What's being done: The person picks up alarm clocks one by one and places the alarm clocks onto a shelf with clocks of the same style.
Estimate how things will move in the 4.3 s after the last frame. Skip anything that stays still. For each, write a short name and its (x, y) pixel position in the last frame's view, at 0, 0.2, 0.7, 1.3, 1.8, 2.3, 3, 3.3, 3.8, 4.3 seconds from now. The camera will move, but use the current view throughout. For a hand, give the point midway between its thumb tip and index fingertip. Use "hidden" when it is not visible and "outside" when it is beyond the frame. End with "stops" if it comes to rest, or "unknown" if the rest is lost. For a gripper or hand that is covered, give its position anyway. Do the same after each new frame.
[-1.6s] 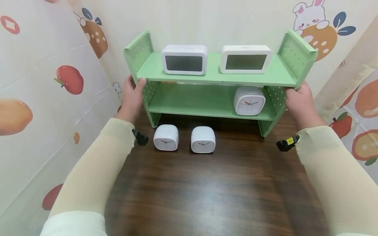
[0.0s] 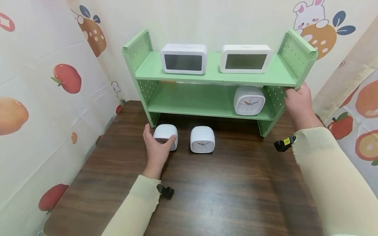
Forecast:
white rounded analog alarm clock: (166, 137) (166, 137) (167, 135) (166, 134) (167, 132) (171, 128) (179, 118) (178, 115) (179, 111) (187, 103)
left hand: (160, 129) (161, 130) (166, 135) (165, 134) (166, 132) (170, 128) (178, 118) (178, 115) (179, 110) (187, 102)

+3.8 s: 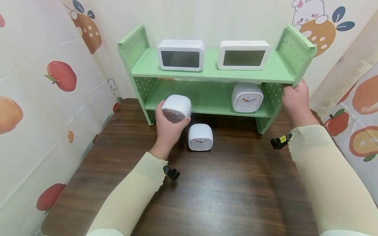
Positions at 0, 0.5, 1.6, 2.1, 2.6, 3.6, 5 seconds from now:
white rounded analog alarm clock: (177, 109) (185, 101) (205, 96) stops
left hand: (176, 108) (184, 100) (205, 94) (208, 93) (208, 92) (195, 108) (201, 133)

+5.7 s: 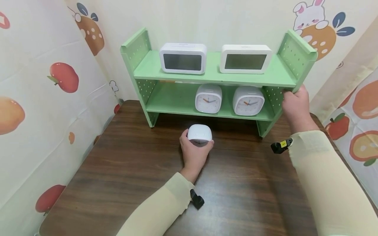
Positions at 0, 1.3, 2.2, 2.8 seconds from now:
white rounded analog alarm clock: (200, 136) (187, 110) (172, 95) (169, 97)
left hand: (200, 135) (187, 108) (171, 89) (167, 91)

